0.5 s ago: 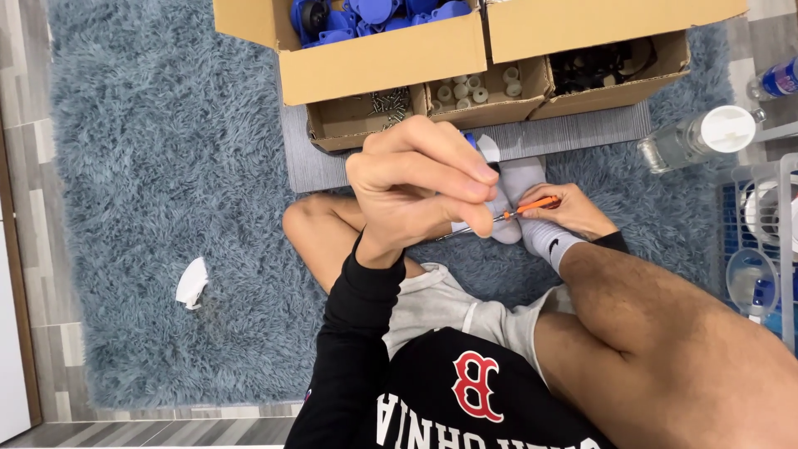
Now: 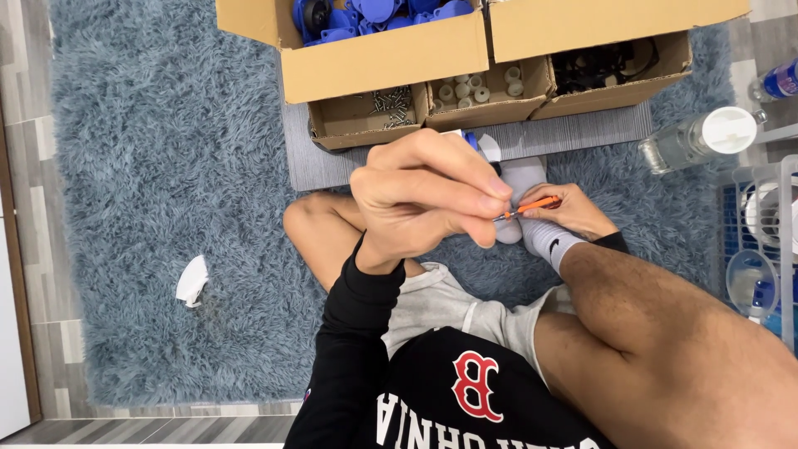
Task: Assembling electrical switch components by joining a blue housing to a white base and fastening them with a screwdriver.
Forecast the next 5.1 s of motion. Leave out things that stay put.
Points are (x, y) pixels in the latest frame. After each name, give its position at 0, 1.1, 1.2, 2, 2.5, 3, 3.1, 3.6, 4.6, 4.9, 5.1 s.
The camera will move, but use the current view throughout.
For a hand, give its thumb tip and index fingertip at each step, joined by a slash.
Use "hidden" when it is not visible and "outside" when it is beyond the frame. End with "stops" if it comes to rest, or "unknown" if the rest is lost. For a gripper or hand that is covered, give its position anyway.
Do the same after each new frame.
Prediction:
orange-handled screwdriver: (511, 213) (509, 215) (510, 212) (529, 211) (618, 162) (605, 154) (604, 153) (593, 157) (574, 159) stops
white switch base with blue housing: (465, 140) (465, 140) (465, 140) (465, 140) (465, 140) (464, 117) (463, 119) (461, 127) stops
left hand: (493, 246)/(488, 214) (489, 400)/(453, 447) (510, 387)/(505, 428) (442, 232)/(470, 245) (468, 160)/(453, 143) (467, 163)/(460, 119) (461, 167)/(462, 121) (469, 166)/(471, 148) stops
right hand: (527, 217)/(523, 209) (527, 217)/(523, 209) (527, 215)/(523, 209) (556, 216)/(548, 206) (673, 156)/(675, 149) (663, 145)/(670, 139) (664, 143)/(671, 138) (647, 148)/(655, 142) (613, 150)/(615, 149) (607, 167)/(621, 149) (612, 147)/(602, 143)

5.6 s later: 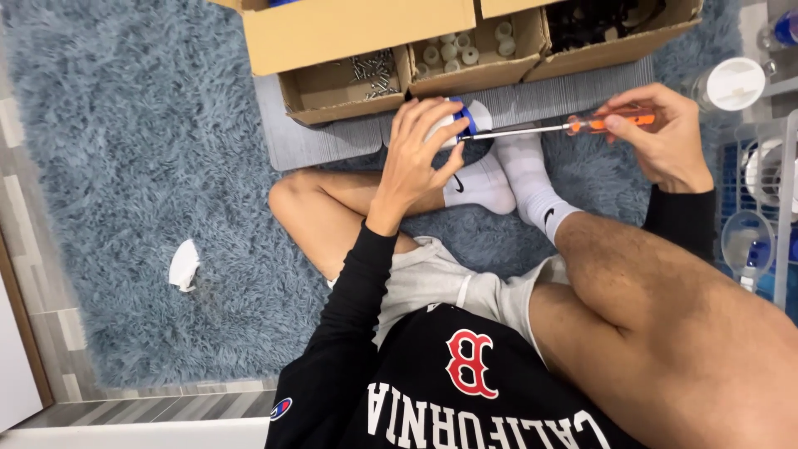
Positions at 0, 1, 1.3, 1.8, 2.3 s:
right hand: (609, 124)/(616, 105) (608, 104)/(595, 107) (607, 112)/(608, 104) (612, 100)/(601, 105) (610, 121)/(617, 102)

